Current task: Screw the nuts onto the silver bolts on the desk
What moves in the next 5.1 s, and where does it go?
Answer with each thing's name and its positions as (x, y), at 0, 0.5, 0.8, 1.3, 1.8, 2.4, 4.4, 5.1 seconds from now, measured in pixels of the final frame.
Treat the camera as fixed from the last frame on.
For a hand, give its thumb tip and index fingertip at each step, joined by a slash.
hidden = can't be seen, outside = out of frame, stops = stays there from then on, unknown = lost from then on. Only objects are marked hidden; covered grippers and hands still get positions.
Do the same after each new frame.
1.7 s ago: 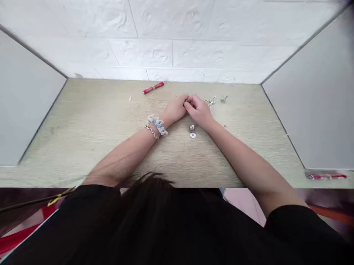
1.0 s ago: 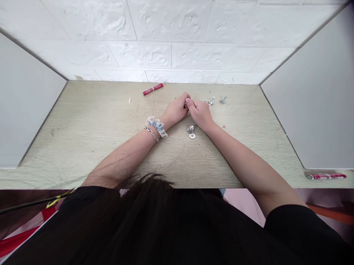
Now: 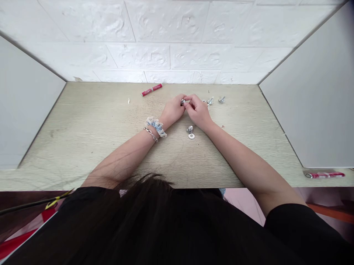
left hand: (184, 105)/(188, 102) (186, 105)/(189, 105) (186, 104)/(188, 104) (186, 105)/(191, 102) (188, 100)/(190, 98) (194, 96)/(187, 101) (186, 94)/(182, 108) (184, 92)/(182, 106)
right hand: (184, 103)/(183, 102) (184, 101)/(187, 105) (185, 102)/(184, 102) (183, 100)/(187, 107) (185, 100)/(187, 104) (182, 106)/(185, 110) (188, 95)/(190, 109) (187, 96)/(186, 106)

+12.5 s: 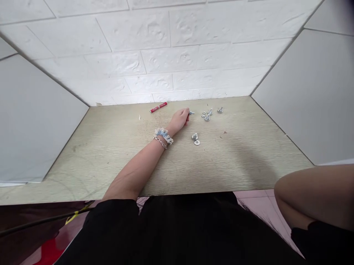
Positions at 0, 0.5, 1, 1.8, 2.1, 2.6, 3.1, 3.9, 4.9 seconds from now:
silver bolt with nut: (191, 113) (192, 115) (190, 114) (188, 115) (189, 118) stops
left hand: (188, 108)/(188, 120) (188, 110)/(188, 120) (188, 108)/(187, 120) (185, 111)/(187, 122) (186, 113)/(185, 125) stops

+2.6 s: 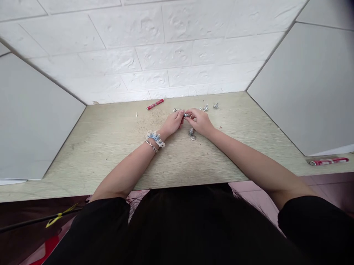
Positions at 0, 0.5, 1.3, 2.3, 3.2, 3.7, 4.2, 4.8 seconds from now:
right hand: (186, 118)/(183, 115) (187, 114)/(184, 117) (185, 117)/(185, 120) (185, 117)/(187, 121) (185, 119)/(186, 119) (185, 119)/(184, 116) (185, 118)/(189, 122) (185, 120)/(184, 117)

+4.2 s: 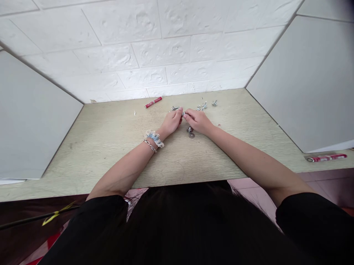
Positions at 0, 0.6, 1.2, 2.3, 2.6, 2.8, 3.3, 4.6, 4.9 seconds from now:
right hand: (184, 116)/(188, 120) (183, 118)/(183, 115) (183, 118)/(183, 117) (183, 116)/(186, 120) (182, 118)/(184, 117) (183, 116)/(185, 120) (185, 112)/(187, 119) (184, 116)/(183, 112) (185, 114)/(183, 114)

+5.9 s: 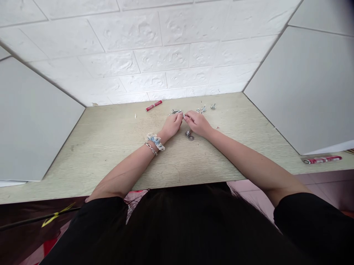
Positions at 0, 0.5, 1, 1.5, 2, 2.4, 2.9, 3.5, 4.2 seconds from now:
silver bolt with nut: (184, 116) (185, 117) (185, 116) (185, 116) (185, 116) (197, 113) (199, 118) (201, 115) (201, 115)
silver bolt with nut: (188, 133) (188, 133) (188, 133) (188, 133) (188, 133) (188, 133) (185, 127) (180, 123) (181, 120)
flat silver washer: (191, 138) (191, 138) (191, 138) (191, 138) (191, 138) (191, 138) (189, 131) (184, 124) (183, 120)
left hand: (183, 112)/(180, 124) (182, 111)/(180, 123) (183, 113)/(181, 124) (183, 112)/(180, 124) (184, 112)/(181, 123) (195, 127)/(193, 123) (190, 126)/(188, 128) (182, 125)/(182, 125) (182, 122)/(184, 121)
right hand: (184, 117)/(185, 122) (184, 120)/(182, 117) (184, 116)/(186, 122) (184, 118)/(185, 122) (184, 117)/(188, 121) (196, 114)/(203, 120) (197, 109)/(201, 117) (184, 125)/(184, 126) (182, 121)/(184, 124)

